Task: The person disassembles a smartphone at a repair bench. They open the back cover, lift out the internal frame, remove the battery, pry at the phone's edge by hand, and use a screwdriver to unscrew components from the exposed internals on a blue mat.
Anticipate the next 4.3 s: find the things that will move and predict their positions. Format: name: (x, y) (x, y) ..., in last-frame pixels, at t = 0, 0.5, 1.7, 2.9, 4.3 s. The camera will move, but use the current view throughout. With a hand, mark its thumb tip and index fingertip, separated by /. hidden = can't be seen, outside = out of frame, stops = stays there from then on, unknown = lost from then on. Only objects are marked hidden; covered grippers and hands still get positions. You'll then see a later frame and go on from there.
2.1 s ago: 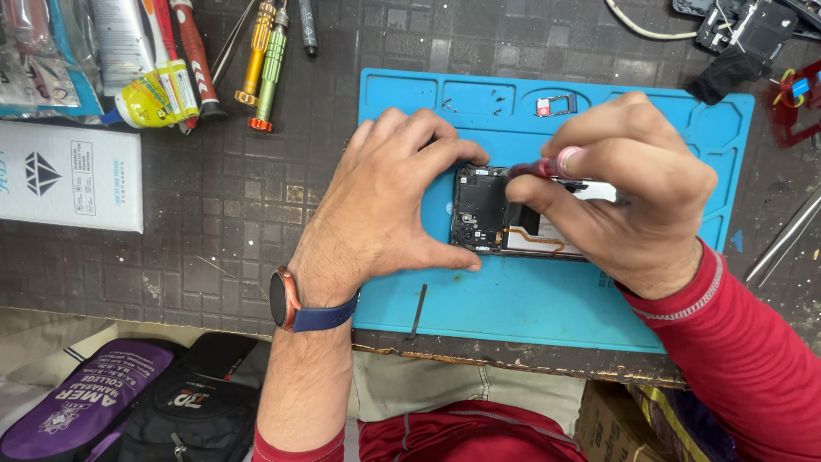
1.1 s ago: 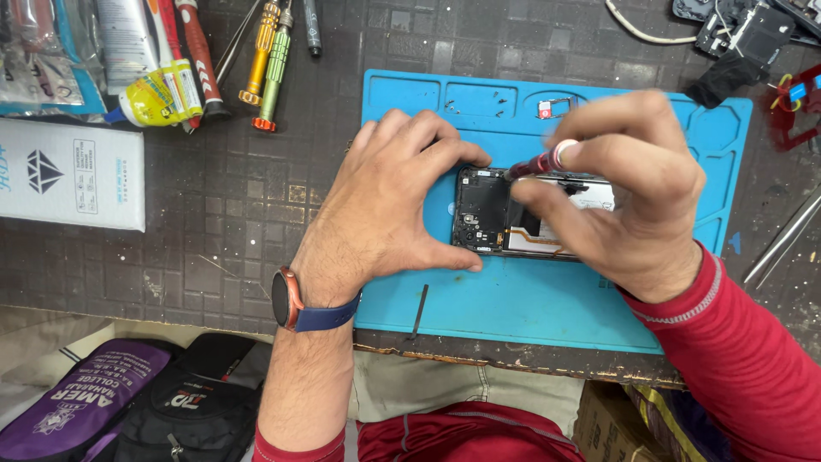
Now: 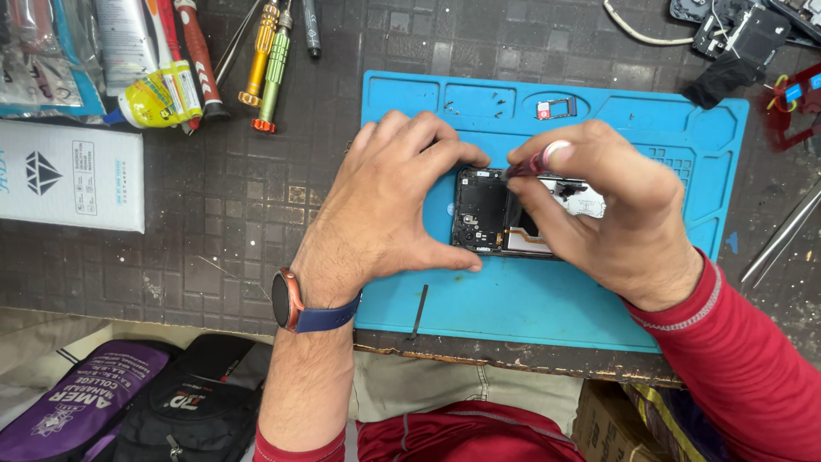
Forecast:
pink precision screwdriver: (532, 164) (571, 53) (722, 171) (730, 176) (697, 196)
left hand: (469, 271)/(477, 162) (471, 272)/(478, 163) (449, 262)/(461, 170) (448, 263)/(462, 168) (456, 272)/(476, 173)
right hand: (523, 181)/(564, 141) (550, 70)/(632, 40) (700, 169)/(778, 134) (697, 183)/(788, 145) (661, 209)/(790, 190)

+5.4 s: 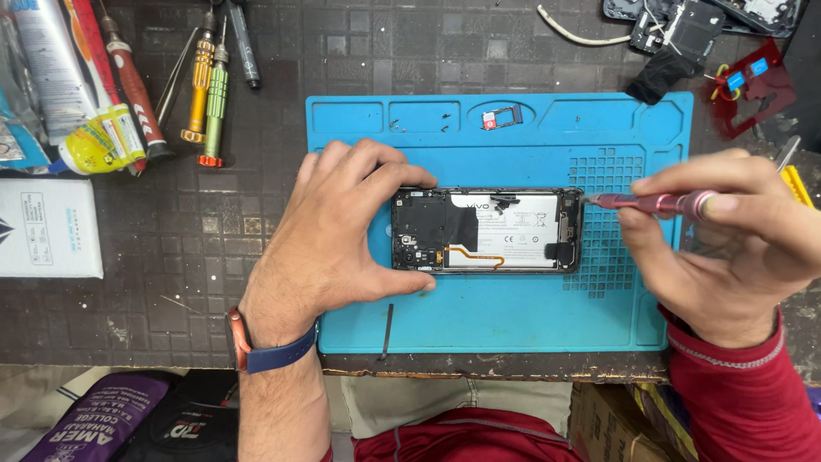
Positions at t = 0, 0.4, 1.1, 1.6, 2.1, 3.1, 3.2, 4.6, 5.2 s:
pink precision screwdriver: (648, 203) (651, 199) (651, 201) (687, 127) (725, 152) (674, 218) (674, 218) (637, 260) (640, 250)
right hand: (621, 214)/(726, 201) (614, 213)/(730, 201) (630, 201)/(721, 185) (660, 137)/(718, 117) (697, 159)/(737, 143) (654, 222)/(724, 182) (655, 219)/(723, 182) (608, 263)/(702, 268) (621, 271)/(713, 252)

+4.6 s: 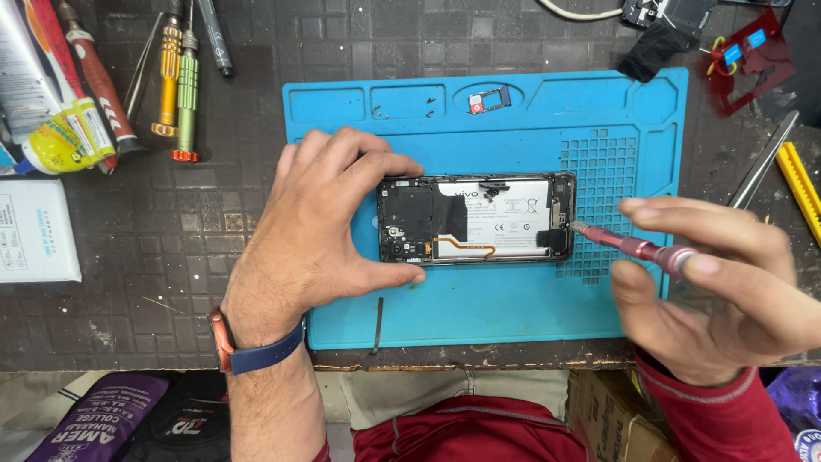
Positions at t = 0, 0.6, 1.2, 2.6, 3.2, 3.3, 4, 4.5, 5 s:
pink precision screwdriver: (631, 245) (635, 234) (642, 237) (641, 157) (431, 49) (432, 45) (694, 136) (666, 234) (666, 235)
left hand: (409, 280)/(413, 175) (409, 280)/(413, 175) (410, 280)/(413, 175) (412, 280)/(414, 173) (413, 279)/(412, 168) (412, 280)/(411, 169) (429, 275)/(413, 177) (421, 281)/(415, 176) (420, 281)/(413, 176)
right hand: (602, 249)/(699, 251) (616, 257)/(710, 234) (622, 242)/(726, 233) (578, 170)/(650, 117) (424, 74)/(483, 20) (426, 70)/(483, 14) (659, 155)/(710, 114) (645, 238)/(729, 204) (644, 239)/(728, 210)

